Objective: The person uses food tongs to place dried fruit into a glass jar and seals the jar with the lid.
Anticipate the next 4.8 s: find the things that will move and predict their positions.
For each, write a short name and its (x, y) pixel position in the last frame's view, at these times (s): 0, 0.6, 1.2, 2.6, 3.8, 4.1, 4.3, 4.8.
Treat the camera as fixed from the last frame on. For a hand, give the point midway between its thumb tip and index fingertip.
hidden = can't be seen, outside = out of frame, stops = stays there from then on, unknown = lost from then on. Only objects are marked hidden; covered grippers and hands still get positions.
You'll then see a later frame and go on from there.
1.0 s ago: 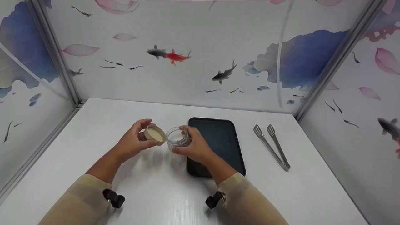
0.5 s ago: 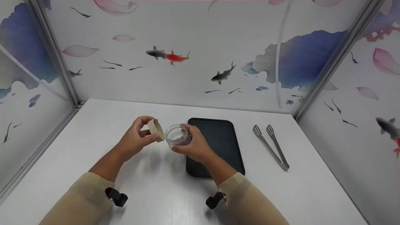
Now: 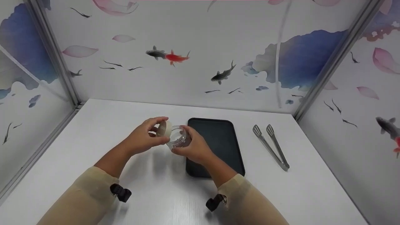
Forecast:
beige jar lid: (164, 129) (172, 133) (174, 137) (174, 138) (171, 141) (175, 135) stops
left hand: (173, 129) (181, 134) (182, 137) (183, 138) (178, 141) (179, 135) stops

